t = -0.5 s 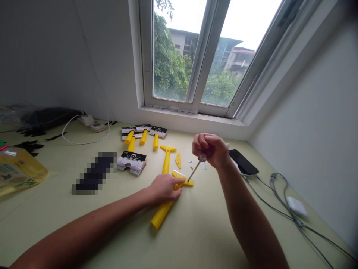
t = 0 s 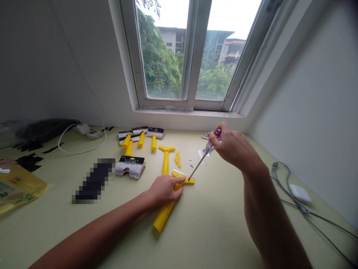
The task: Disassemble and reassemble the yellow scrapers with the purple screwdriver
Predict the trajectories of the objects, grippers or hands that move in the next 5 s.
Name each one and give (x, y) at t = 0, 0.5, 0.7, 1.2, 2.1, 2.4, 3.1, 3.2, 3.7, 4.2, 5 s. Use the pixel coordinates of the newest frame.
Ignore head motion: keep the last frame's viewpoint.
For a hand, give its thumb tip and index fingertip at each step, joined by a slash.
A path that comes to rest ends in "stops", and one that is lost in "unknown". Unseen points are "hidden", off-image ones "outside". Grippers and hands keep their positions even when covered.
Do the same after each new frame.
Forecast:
purple-handled screwdriver: (208, 149) (199, 152) (202, 150) (199, 151) (201, 151) (206, 149) (206, 151) (204, 151) (198, 152) (200, 151) (202, 150)
right hand: (207, 134)/(213, 135) (198, 130)/(202, 129) (201, 133)/(205, 130) (195, 137)/(194, 128) (202, 130)/(204, 138) (212, 134)/(206, 131) (211, 139)/(209, 132) (211, 139)/(207, 135) (199, 138)/(200, 133) (202, 137)/(200, 130) (200, 137)/(202, 134)

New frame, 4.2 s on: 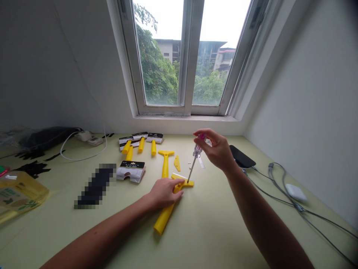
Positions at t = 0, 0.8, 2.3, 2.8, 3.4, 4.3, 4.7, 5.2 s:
purple-handled screwdriver: (196, 152) (198, 152) (199, 150) (206, 149) (215, 148) (201, 150) (201, 151) (193, 149)
left hand: (183, 192)/(184, 182) (183, 192)/(185, 182) (179, 187)/(179, 170) (187, 185)/(182, 176) (185, 184)/(184, 181) stops
right hand: (197, 140)/(195, 133) (196, 140)/(198, 137) (203, 142)/(201, 134) (208, 134)/(210, 129) (211, 144)/(216, 137) (200, 142)/(207, 140) (198, 144)/(206, 141) (194, 145)/(198, 128)

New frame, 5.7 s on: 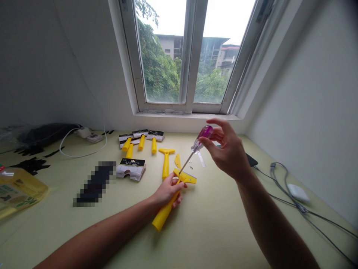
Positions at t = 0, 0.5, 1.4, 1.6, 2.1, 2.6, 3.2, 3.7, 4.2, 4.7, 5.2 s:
purple-handled screwdriver: (196, 147) (203, 151) (203, 150) (207, 151) (210, 154) (206, 148) (202, 153) (206, 151) (206, 151) (206, 149) (211, 153)
right hand: (200, 140)/(204, 125) (206, 143)/(210, 132) (210, 131)/(211, 126) (215, 135)/(214, 127) (218, 134)/(220, 132) (209, 132)/(213, 123) (211, 134)/(214, 129) (212, 138)/(214, 137) (214, 133)/(214, 122) (214, 127)/(220, 124) (229, 125)/(233, 140)

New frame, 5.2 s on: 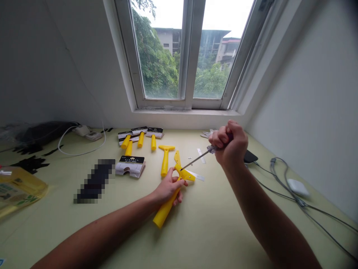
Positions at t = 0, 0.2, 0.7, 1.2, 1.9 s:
right hand: (229, 121)/(233, 136) (229, 123)/(235, 137) (226, 125)/(235, 140) (219, 127)/(228, 139) (222, 123)/(231, 136)

